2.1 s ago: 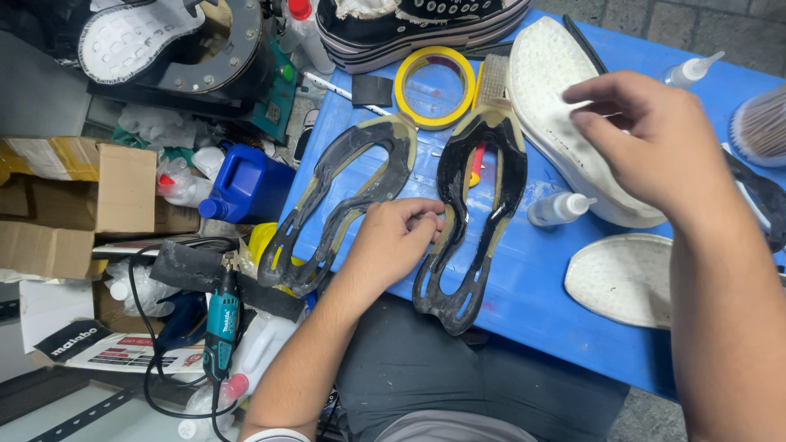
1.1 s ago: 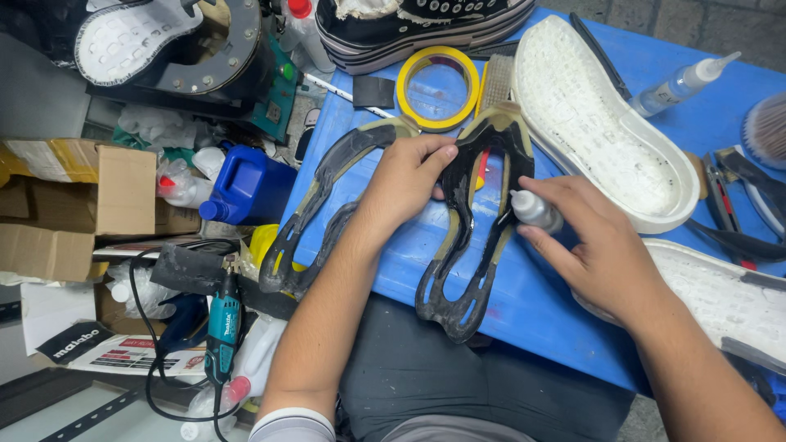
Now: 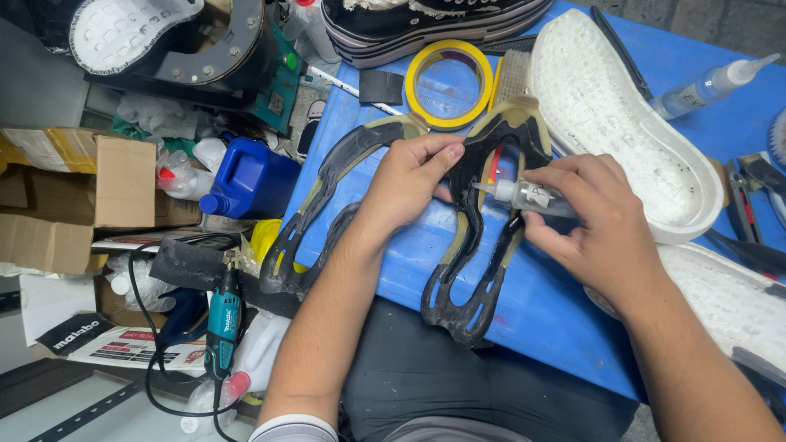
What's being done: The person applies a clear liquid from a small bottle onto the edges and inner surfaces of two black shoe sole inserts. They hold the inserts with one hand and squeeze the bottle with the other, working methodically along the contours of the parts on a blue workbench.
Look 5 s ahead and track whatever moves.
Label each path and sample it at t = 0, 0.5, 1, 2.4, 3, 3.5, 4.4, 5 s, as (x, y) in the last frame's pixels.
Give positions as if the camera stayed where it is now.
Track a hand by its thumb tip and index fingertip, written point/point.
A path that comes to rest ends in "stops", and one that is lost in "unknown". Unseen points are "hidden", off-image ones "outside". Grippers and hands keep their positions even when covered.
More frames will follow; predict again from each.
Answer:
small clear squeeze bottle: (528, 196) (525, 195) (521, 199) (532, 220) (531, 202) (530, 203) (534, 213) (528, 242)
right hand: (528, 219)/(530, 179) (525, 223)/(525, 179) (524, 225)/(522, 183) (537, 244)/(527, 206) (531, 228)/(531, 187) (529, 225)/(532, 185) (532, 234)/(535, 195) (524, 263)/(525, 225)

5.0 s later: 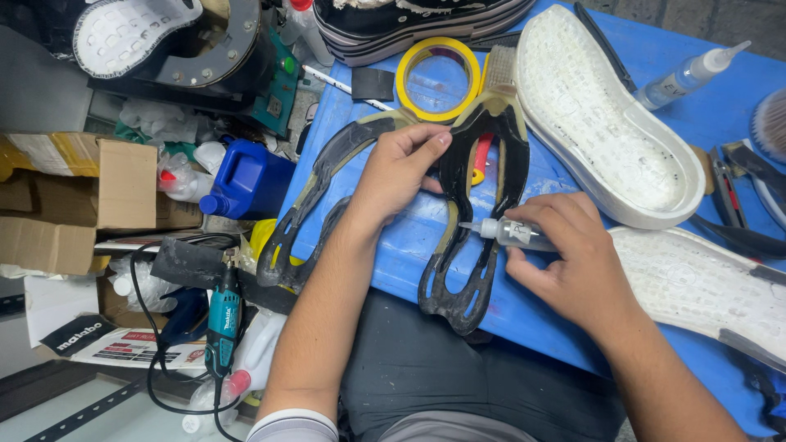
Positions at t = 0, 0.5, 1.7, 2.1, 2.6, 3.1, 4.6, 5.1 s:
black shoe sole insert: (475, 211) (474, 211) (477, 208) (477, 205) (479, 196) stops
small clear squeeze bottle: (516, 233) (515, 232) (524, 234) (524, 233) (516, 242) (511, 250) (506, 264) (507, 266)
left hand: (446, 137)/(456, 133) (445, 139)/(454, 133) (442, 135)/(451, 128) (441, 135)/(452, 130) (437, 131)/(448, 126) (435, 128)/(445, 120) stops
right hand: (512, 253)/(512, 217) (511, 253)/(510, 217) (519, 252)/(523, 216) (518, 254)/(523, 215) (511, 260)/(513, 224) (506, 267)/(506, 232) (505, 280)/(500, 245) (510, 286)/(501, 252)

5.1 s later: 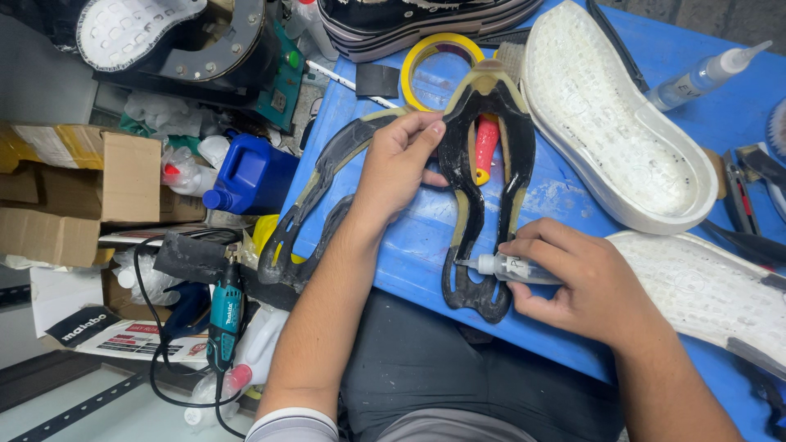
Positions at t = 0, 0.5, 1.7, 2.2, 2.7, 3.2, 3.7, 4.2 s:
small clear squeeze bottle: (513, 268) (538, 258) (503, 276) (486, 232) (480, 256) (577, 203) (614, 245) (591, 244)
right hand: (515, 288)/(507, 253) (530, 279)/(538, 237) (499, 295)/(511, 244) (484, 247)/(494, 205) (478, 273)/(486, 228) (555, 226)/(603, 177) (590, 261)/(631, 222) (576, 260)/(601, 220)

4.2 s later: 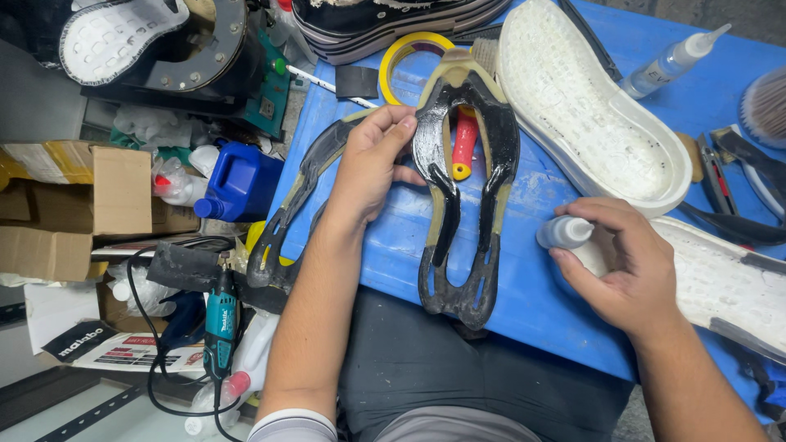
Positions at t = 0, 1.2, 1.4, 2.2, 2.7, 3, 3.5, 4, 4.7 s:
black shoe sole insert: (464, 190) (462, 224) (463, 224) (472, 201) (357, 204) (313, 173) (310, 173) (347, 170) (306, 200)
black shoe sole insert: (311, 199) (311, 199) (311, 199) (311, 199) (340, 174) (357, 160) (385, 216) (457, 214) (455, 216)
left hand: (411, 118)/(424, 113) (435, 147)/(436, 143) (443, 171)/(422, 126) (498, 238)/(450, 117) (393, 248)/(324, 124) (336, 220)/(263, 90) (328, 218)/(268, 96) (367, 214)/(314, 99) (460, 132)/(446, 102)
right hand: (555, 250)/(575, 209) (552, 245)/(579, 193) (554, 241)/(582, 192) (553, 262)/(622, 186) (464, 252)/(462, 231) (399, 155)/(415, 143) (483, 196)/(495, 152) (535, 131)/(525, 94) (584, 242)/(587, 180)

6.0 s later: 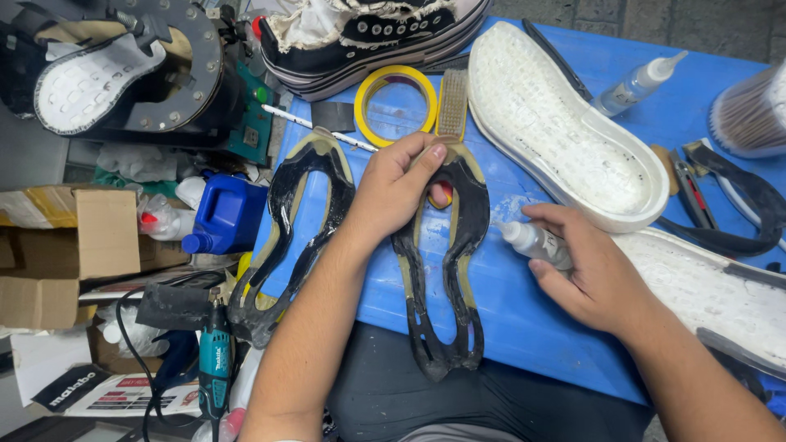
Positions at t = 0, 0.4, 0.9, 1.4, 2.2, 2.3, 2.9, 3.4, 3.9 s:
small clear squeeze bottle: (537, 243) (542, 245) (528, 240) (527, 241) (522, 251) (522, 251) (518, 255) (516, 256) (525, 249)
left hand: (443, 149)/(457, 157) (436, 143)/(450, 150) (438, 146)/(452, 151) (439, 149)/(450, 160) (431, 145)/(441, 156) (431, 145)/(440, 155) (428, 144)/(440, 149) (427, 142)/(439, 147) (423, 140)/(436, 144)
right hand: (536, 265)/(533, 215) (537, 268)/(551, 221) (523, 263)/(532, 220) (525, 262)/(529, 218) (524, 269)/(525, 227) (524, 270)/(525, 228) (520, 276)/(519, 233) (517, 275)/(518, 233) (521, 269)/(532, 227)

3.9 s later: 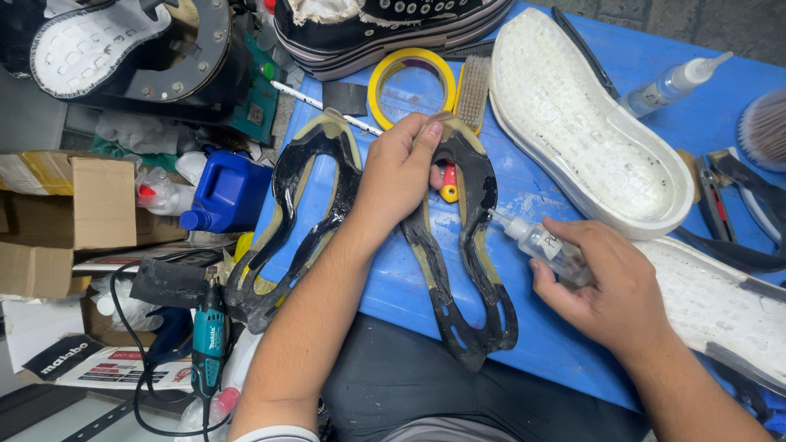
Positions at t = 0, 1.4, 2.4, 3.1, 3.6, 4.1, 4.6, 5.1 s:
black shoe sole insert: (458, 242) (466, 231) (453, 225) stops
small clear squeeze bottle: (545, 247) (557, 239) (550, 237) (548, 240) (530, 241) (524, 241) (525, 240) (524, 255)
left hand: (439, 125)/(452, 130) (425, 110)/(448, 111) (442, 115)/(456, 98) (429, 117)/(448, 100) (434, 115)/(450, 100) stops
right hand: (535, 266)/(550, 223) (547, 257)/(567, 216) (540, 258)/(560, 216) (537, 258)/(553, 219) (529, 260)/(534, 225) (526, 260)/(528, 225) (528, 262)/(528, 224) (535, 276)/(524, 241)

